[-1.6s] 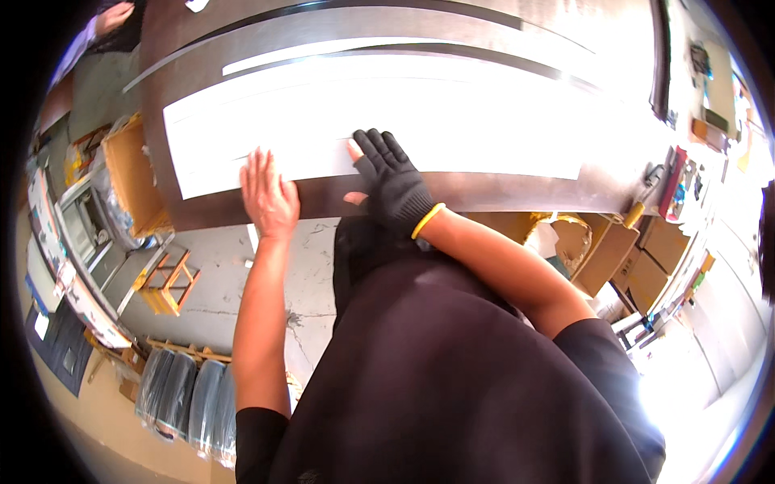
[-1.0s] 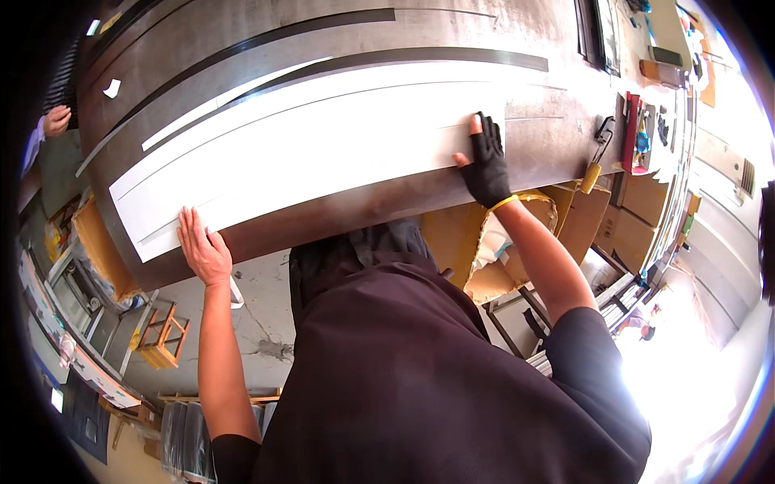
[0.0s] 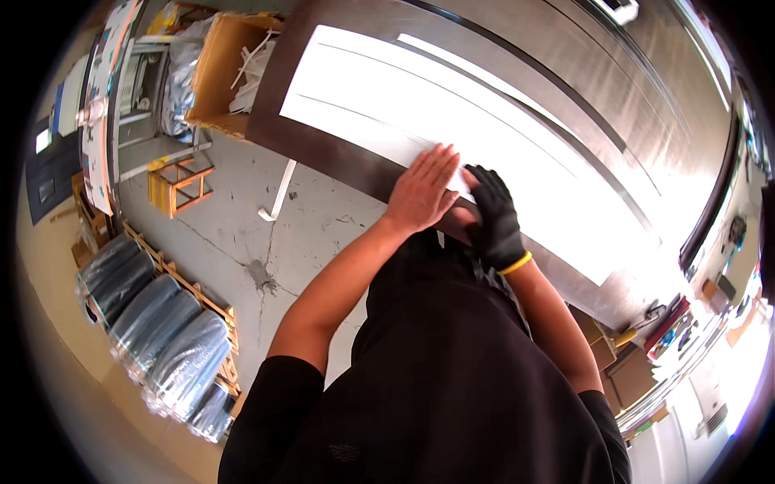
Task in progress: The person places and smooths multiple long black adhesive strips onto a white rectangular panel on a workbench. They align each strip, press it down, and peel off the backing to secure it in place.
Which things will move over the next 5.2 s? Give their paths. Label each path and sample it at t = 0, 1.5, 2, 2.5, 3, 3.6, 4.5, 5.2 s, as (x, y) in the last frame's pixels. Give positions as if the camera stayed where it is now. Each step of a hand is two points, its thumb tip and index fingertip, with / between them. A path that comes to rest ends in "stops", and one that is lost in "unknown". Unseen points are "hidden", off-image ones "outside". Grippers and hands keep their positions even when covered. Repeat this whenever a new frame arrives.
left hand: (455, 191)/(457, 154) (460, 194)/(458, 155) (440, 183)/(445, 149) (441, 181)/(445, 145) (427, 170)/(416, 134) (436, 171)/(418, 147) (439, 172)/(421, 144) (436, 171)/(417, 139)
right hand: (460, 210)/(469, 171) (420, 190)/(442, 149) (554, 250)/(580, 228) (616, 267)/(631, 265) (536, 227)/(544, 213) (399, 125)/(382, 114) (396, 122)/(386, 114) (384, 121)/(382, 114)

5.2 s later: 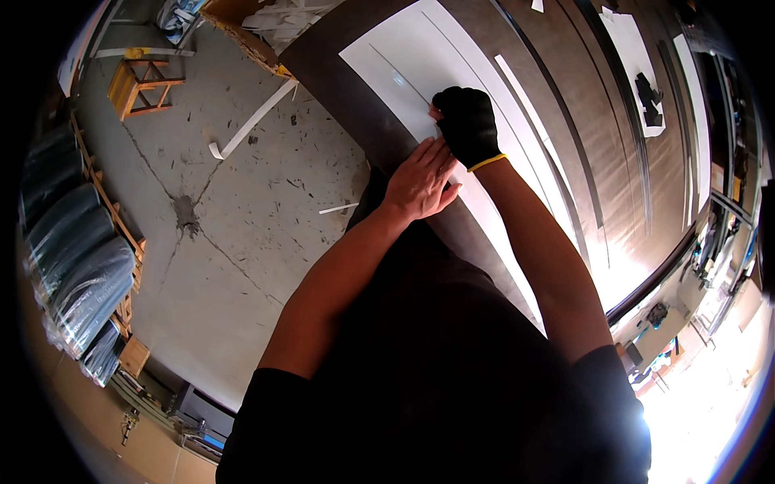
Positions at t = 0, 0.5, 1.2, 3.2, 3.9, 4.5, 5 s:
yellow-handled metal hand tool: (557, 363) (557, 363) (557, 363) (555, 366) (486, 205) (535, 291) (557, 334)
white backing paper strip: (438, 116) (500, 215) hidden hidden hidden hidden hidden
left hand: (459, 184)/(458, 148) (450, 195)/(459, 168) (491, 256)/(520, 239) (417, 146)/(436, 119) (411, 135)/(433, 115) (399, 126)/(423, 107) (396, 107)/(406, 91)
right hand: (435, 116)/(437, 108) (512, 244)/(519, 246) (538, 288)/(563, 285) (543, 358)/(539, 356) (421, 225)/(432, 228) (485, 292)/(478, 295) (531, 332)/(518, 332)

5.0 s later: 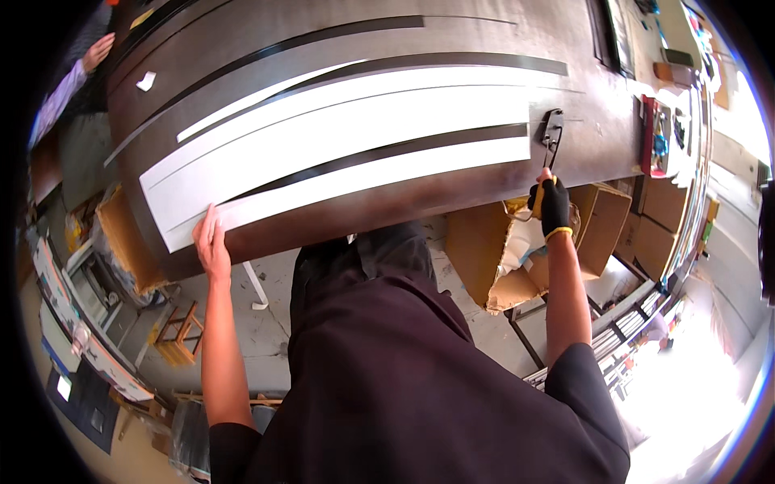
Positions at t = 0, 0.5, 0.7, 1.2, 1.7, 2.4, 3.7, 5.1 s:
yellow-handled metal hand tool: (547, 155) (311, 209) (209, 243) (169, 275) (577, 164) (617, 153) stops
long black adhesive strip: (363, 157) (363, 157) (363, 157) (363, 157) (363, 157) (363, 157) (335, 145) (337, 164)
left hand: (216, 223)/(211, 206) (213, 255)/(202, 238) (214, 291)/(205, 277) (234, 305)/(231, 293) (272, 261)/(278, 253) (312, 251)/(310, 244) (329, 255)/(327, 250) (267, 200)/(264, 197)
right hand: (544, 169)/(535, 181) (313, 237)/(334, 233) (228, 267)/(245, 255) (202, 288)/(211, 276) (558, 185)/(564, 185) (558, 131)/(560, 119) (559, 123)/(560, 120) (357, 193)/(360, 182)

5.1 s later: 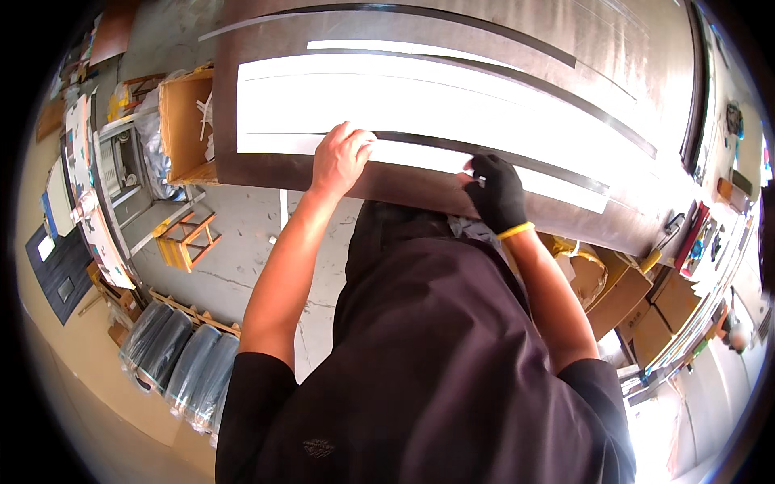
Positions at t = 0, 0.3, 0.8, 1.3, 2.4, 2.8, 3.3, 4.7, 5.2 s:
long black adhesive strip: (424, 140) (394, 140) (424, 146) (455, 153) (421, 140) (421, 139) (409, 138) stops
left hand: (371, 144)/(369, 140) (369, 140)/(367, 138) (368, 140)/(368, 136) (361, 141)/(360, 137) (448, 154)/(448, 148) (438, 145)/(436, 142) (345, 135)/(344, 134) (278, 157)/(271, 135) (278, 157)/(272, 135)
right hand: (465, 177)/(471, 168) (396, 149)/(401, 142) (402, 144)/(404, 144) (574, 185)/(575, 184) (466, 158)/(470, 153) (469, 156)/(474, 154) (473, 154)/(477, 154) (503, 189)/(505, 182) (510, 194)/(511, 188)

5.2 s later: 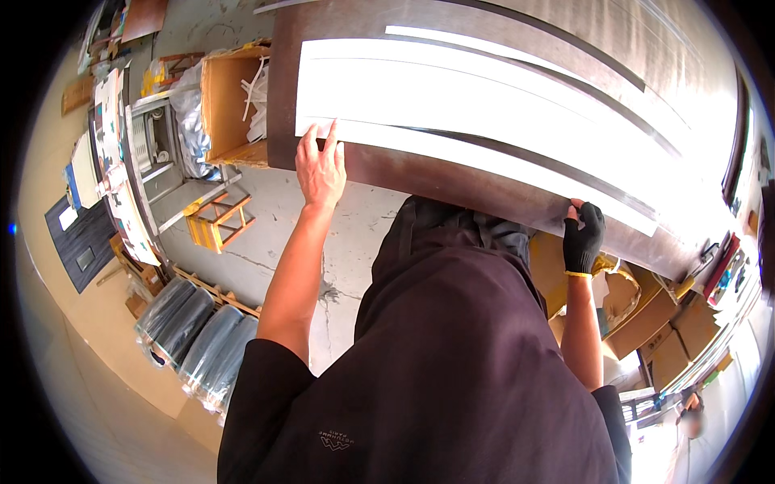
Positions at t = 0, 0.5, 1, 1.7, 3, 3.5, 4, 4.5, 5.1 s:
long black adhesive strip: (472, 140) (509, 150) (511, 151) (505, 146) stops
left hand: (340, 144)/(336, 120) (333, 144)/(331, 119) (332, 144)/(329, 119) (333, 144)/(330, 118) (430, 161)/(434, 130) (423, 159)/(429, 130) (422, 157)/(425, 129) (434, 161)/(434, 130) (456, 166)/(444, 136)
right hand: (573, 210)/(575, 204) (600, 220)/(614, 208) (606, 217)/(623, 205) (606, 216)/(624, 201) (613, 216)/(631, 206) (446, 184)/(458, 137) (624, 230)/(649, 210) (528, 190)/(536, 153) (372, 169)/(363, 132)

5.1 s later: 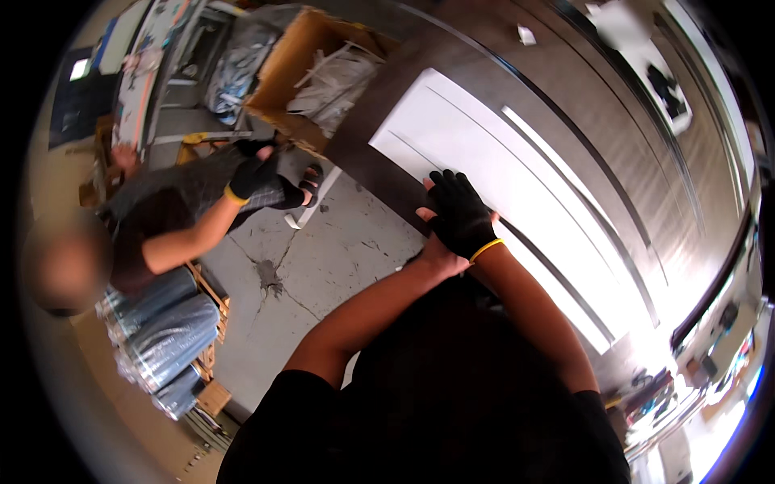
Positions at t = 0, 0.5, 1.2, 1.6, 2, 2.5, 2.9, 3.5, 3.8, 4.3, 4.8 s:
bundle of thin black strips: (121, 362) (121, 362) (586, 213) (667, 369) (716, 409) (599, 276) (585, 261) (613, 280) (602, 268) (593, 259) (593, 259)
left hand: (483, 244)/(488, 216) (468, 210)/(468, 187) (379, 71)/(377, 30) (524, 237)/(541, 232) (602, 333)/(614, 315) (538, 314)/(537, 302) (540, 312)/(538, 301) (535, 307)/(534, 297) (536, 306)/(535, 296) (538, 307)/(537, 298) (531, 306)/(531, 295)
right hand: (421, 215)/(429, 179) (325, 114)/(347, 87) (436, 95)/(426, 94) (596, 276)/(591, 261) (646, 334)/(625, 340) (630, 346)/(633, 353) (633, 341)/(636, 347) (640, 343)/(644, 346) (636, 339)/(645, 334) (627, 342)/(635, 336) (615, 345)/(620, 340)

